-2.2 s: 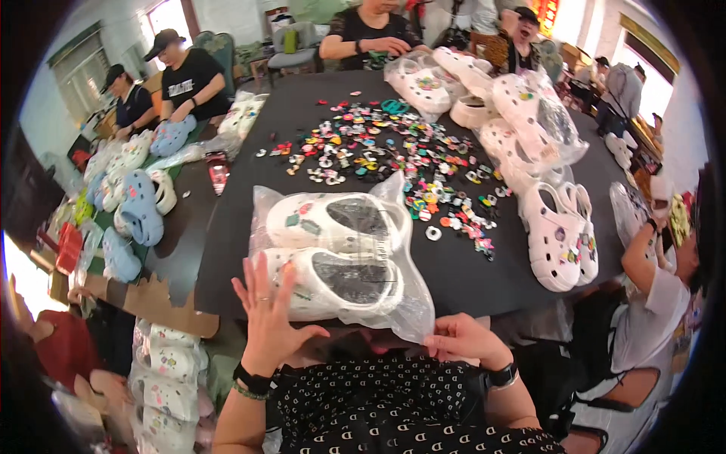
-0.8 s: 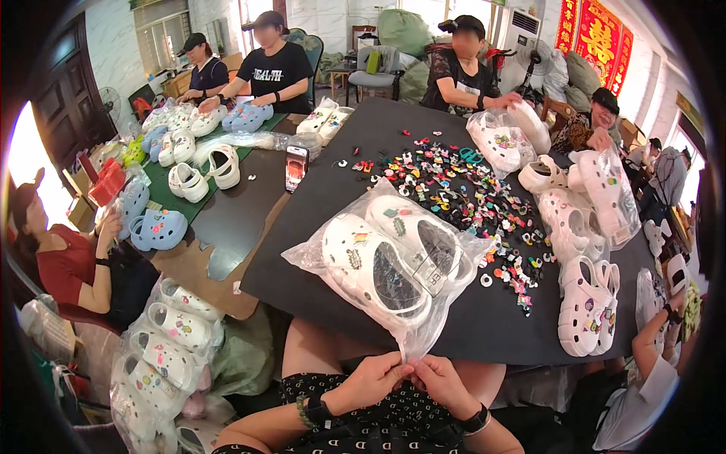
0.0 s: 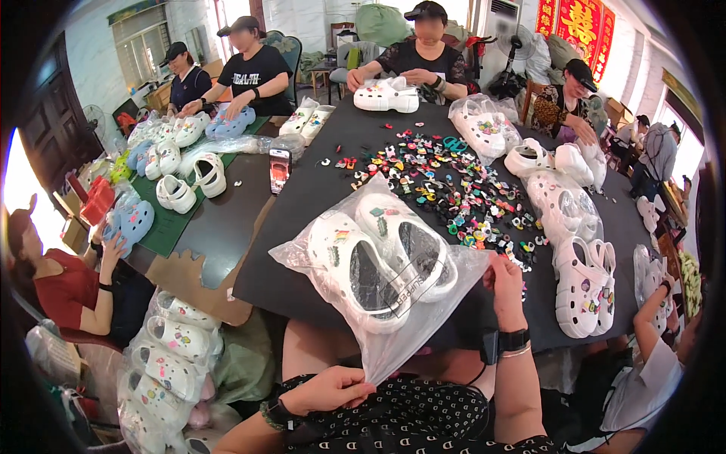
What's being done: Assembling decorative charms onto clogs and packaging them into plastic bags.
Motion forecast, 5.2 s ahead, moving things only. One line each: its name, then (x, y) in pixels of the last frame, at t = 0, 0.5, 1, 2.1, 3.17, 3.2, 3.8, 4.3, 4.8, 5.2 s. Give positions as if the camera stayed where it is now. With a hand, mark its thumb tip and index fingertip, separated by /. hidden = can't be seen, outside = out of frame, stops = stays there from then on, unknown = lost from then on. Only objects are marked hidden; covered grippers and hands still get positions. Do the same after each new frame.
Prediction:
clear plastic bag: (380, 267) (385, 269) (389, 256) (394, 307) (259, 313) (252, 311) (247, 311) (293, 373) (355, 330) (348, 331)
white clog with rainbow charm: (356, 270) (356, 266) (354, 258) (378, 345) (419, 364) (425, 353) (390, 258) stops
white clog with strawberry charm: (405, 243) (405, 243) (405, 243) (397, 275) (430, 286) (439, 279) (442, 240) (447, 250) stops
left hand: (373, 386)/(368, 398) (378, 324)/(368, 304) (388, 289)/(388, 284) (301, 266)/(298, 253) (157, 283)/(163, 286) (152, 287)/(158, 290) (169, 347)/(159, 323) (232, 367)/(232, 336) (338, 387)/(359, 358) (333, 358)/(334, 318)
right hand: (493, 253)/(488, 271) (454, 313)/(447, 323) (427, 314)/(424, 291) (438, 331)/(429, 311) (485, 348)/(477, 326) (490, 342)/(488, 319) (427, 273)/(445, 268) (337, 381)/(314, 333) (384, 334)/(375, 304) (373, 362)/(355, 337)

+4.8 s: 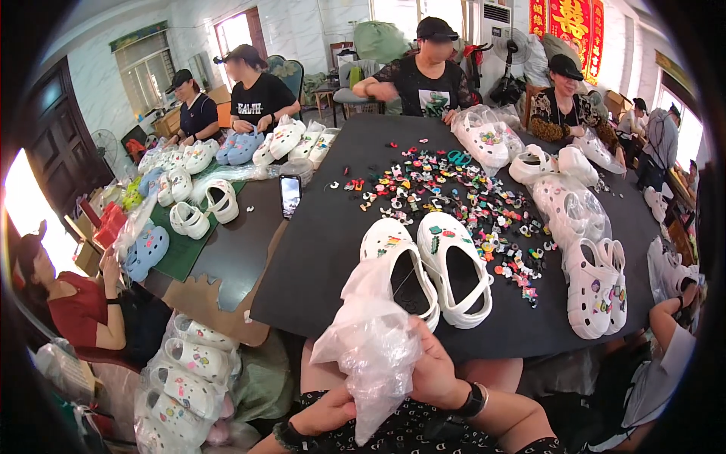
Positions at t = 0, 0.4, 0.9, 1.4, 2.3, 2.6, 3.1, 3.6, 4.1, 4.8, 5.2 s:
clear plastic bag: (369, 346) (360, 347) (360, 386) (398, 368) (407, 349) (421, 339) (404, 250) (402, 266) (400, 280) (392, 280) (388, 271)
left hand: (354, 400)/(374, 372) (348, 373)/(349, 336) (350, 377)/(366, 362) (372, 368)/(379, 327) (386, 374)/(389, 337) (401, 354)/(405, 320) (417, 345)/(426, 312) (412, 342)/(422, 319) (401, 315)/(393, 284) (420, 332)/(417, 311) (425, 338)/(424, 300)
right hand: (396, 348)/(387, 320) (387, 376)/(369, 353) (404, 390)/(412, 359) (431, 379)/(418, 368) (419, 376)/(425, 333) (443, 352)/(432, 315) (429, 261)/(424, 245) (400, 283)/(400, 278) (423, 294)/(423, 285) (404, 266)/(383, 244) (404, 280)/(379, 241)

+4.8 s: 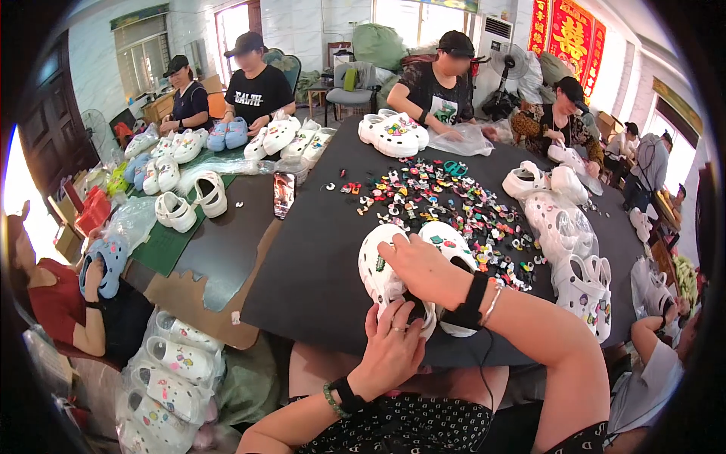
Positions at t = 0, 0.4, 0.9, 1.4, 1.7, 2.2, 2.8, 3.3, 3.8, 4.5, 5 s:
clear plastic bag: (391, 286) (388, 277) (397, 270) (357, 237) (324, 240) stops
white clog with rainbow charm: (388, 272) (388, 271) (390, 272) (362, 245) (340, 250) stops
white clog with strawberry charm: (451, 261) (451, 261) (451, 261) (429, 289) (379, 293) (402, 290) (384, 294) (386, 292) (377, 294) (370, 296) (366, 298)
white ring-shaped charm: hidden hidden hidden (487, 289) (487, 289) (487, 289) (482, 286) (489, 283) (402, 303) hidden hidden
left hand: (421, 340)/(420, 318) (426, 345)/(429, 308) (439, 334)/(452, 302) (353, 306)/(359, 307) (291, 281)/(297, 283) (357, 300)/(346, 284) (386, 279)/(373, 281) (388, 284)/(377, 278) (388, 289)/(386, 282) (395, 300)/(391, 292) (392, 304)/(395, 294)
right hand: (407, 273)/(388, 250) (406, 287)/(383, 247) (482, 270)/(487, 282) (411, 327)/(412, 320) (339, 363)/(339, 333) (476, 302)/(488, 277) (477, 298)/(483, 289) (485, 287)/(489, 281) (406, 309)/(404, 300) (401, 311)/(403, 305) (401, 299)/(401, 263)

